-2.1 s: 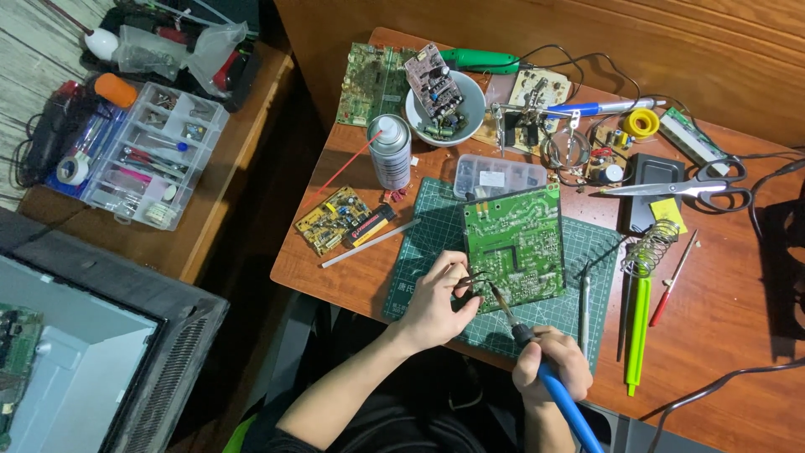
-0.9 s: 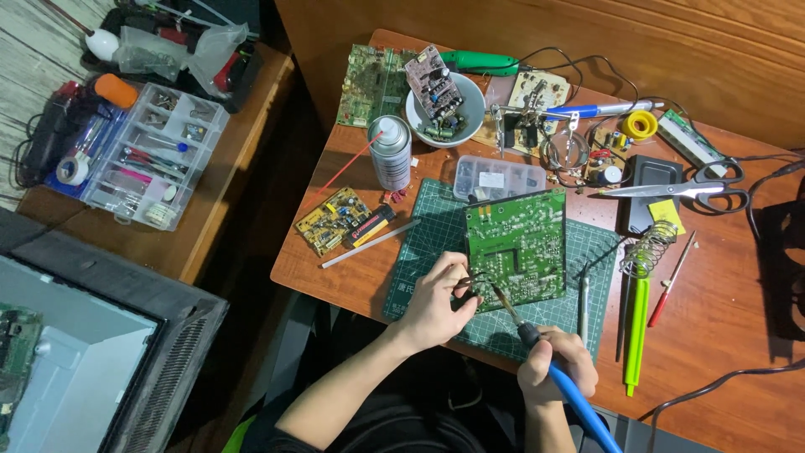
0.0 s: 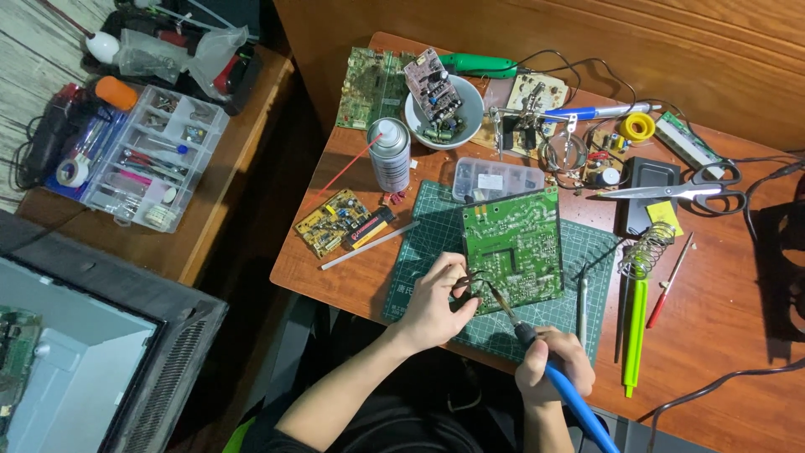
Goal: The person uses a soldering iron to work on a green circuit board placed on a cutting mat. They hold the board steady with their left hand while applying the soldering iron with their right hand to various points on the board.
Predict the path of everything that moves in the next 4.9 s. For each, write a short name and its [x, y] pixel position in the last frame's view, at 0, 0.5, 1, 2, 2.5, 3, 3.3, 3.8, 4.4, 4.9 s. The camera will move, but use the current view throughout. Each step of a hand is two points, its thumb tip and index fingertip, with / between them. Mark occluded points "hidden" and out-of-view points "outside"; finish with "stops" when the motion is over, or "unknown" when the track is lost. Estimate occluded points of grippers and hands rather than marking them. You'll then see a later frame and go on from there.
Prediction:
blue-handled soldering iron: [552, 370] [551, 369] [552, 369] [554, 370] [555, 371] [556, 372] [554, 369] [550, 373] [550, 374] [576, 359]
right hand: [543, 342]/[539, 344] [541, 342]/[539, 342] [542, 341]/[540, 342] [543, 343]/[541, 345] [545, 344]/[544, 346] [548, 345]/[547, 347] [546, 343]/[545, 343] [539, 347]/[539, 349] [541, 347]/[540, 349] [562, 344]/[559, 335]

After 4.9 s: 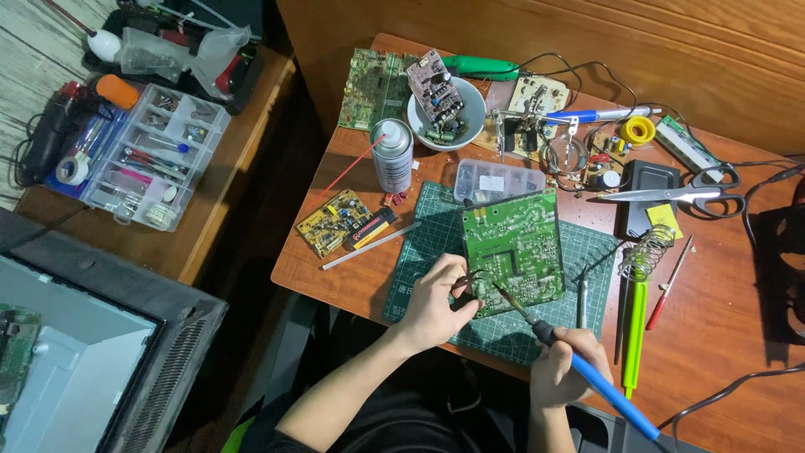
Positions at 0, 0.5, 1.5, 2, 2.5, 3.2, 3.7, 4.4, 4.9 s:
blue-handled soldering iron: [577, 361] [557, 364] stops
right hand: [563, 346]/[561, 336] [541, 345]/[552, 336] [532, 342]/[539, 338] [532, 341]/[539, 338] [532, 341]/[540, 336] [539, 342]/[547, 339] stops

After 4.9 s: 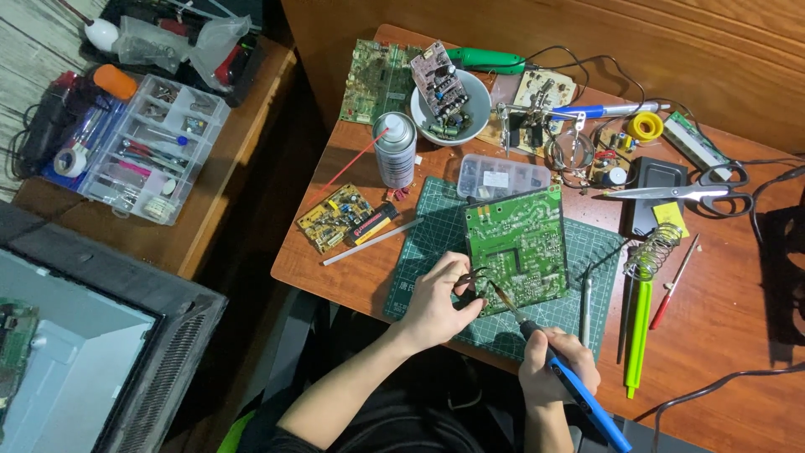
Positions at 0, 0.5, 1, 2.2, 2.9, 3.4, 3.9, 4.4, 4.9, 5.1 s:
left hand: [482, 299]/[469, 284] [481, 299]/[468, 287] [481, 300]/[465, 290] [480, 299]/[456, 297] stops

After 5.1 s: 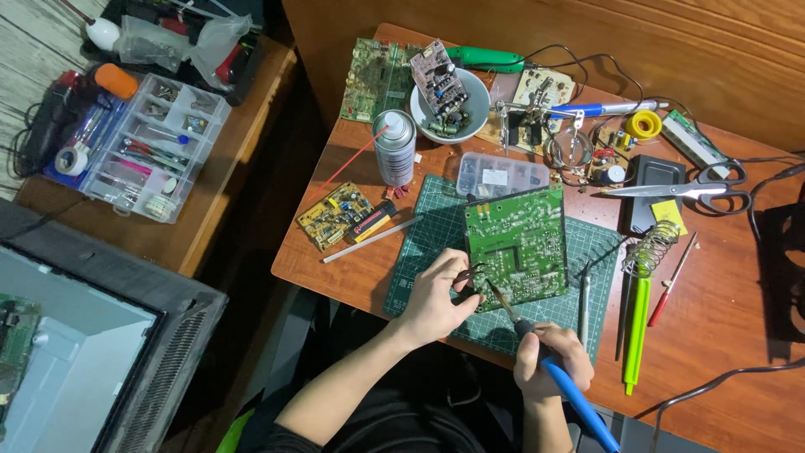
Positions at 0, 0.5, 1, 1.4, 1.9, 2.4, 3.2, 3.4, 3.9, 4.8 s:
left hand: [479, 296]/[456, 292] [480, 296]/[455, 293] [478, 295]/[458, 290] [478, 294]/[468, 278] stops

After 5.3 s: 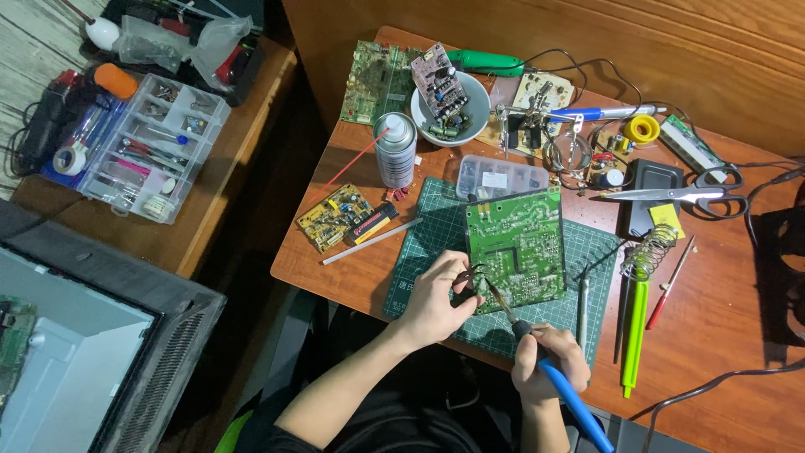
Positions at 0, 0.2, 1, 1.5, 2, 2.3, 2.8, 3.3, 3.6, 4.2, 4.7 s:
left hand: [481, 297]/[468, 281] [481, 297]/[465, 285] [480, 298]/[459, 292] [478, 297]/[457, 293] [479, 297]/[456, 293] [480, 297]/[460, 291] [481, 297]/[464, 286] [481, 296]/[460, 291] stops

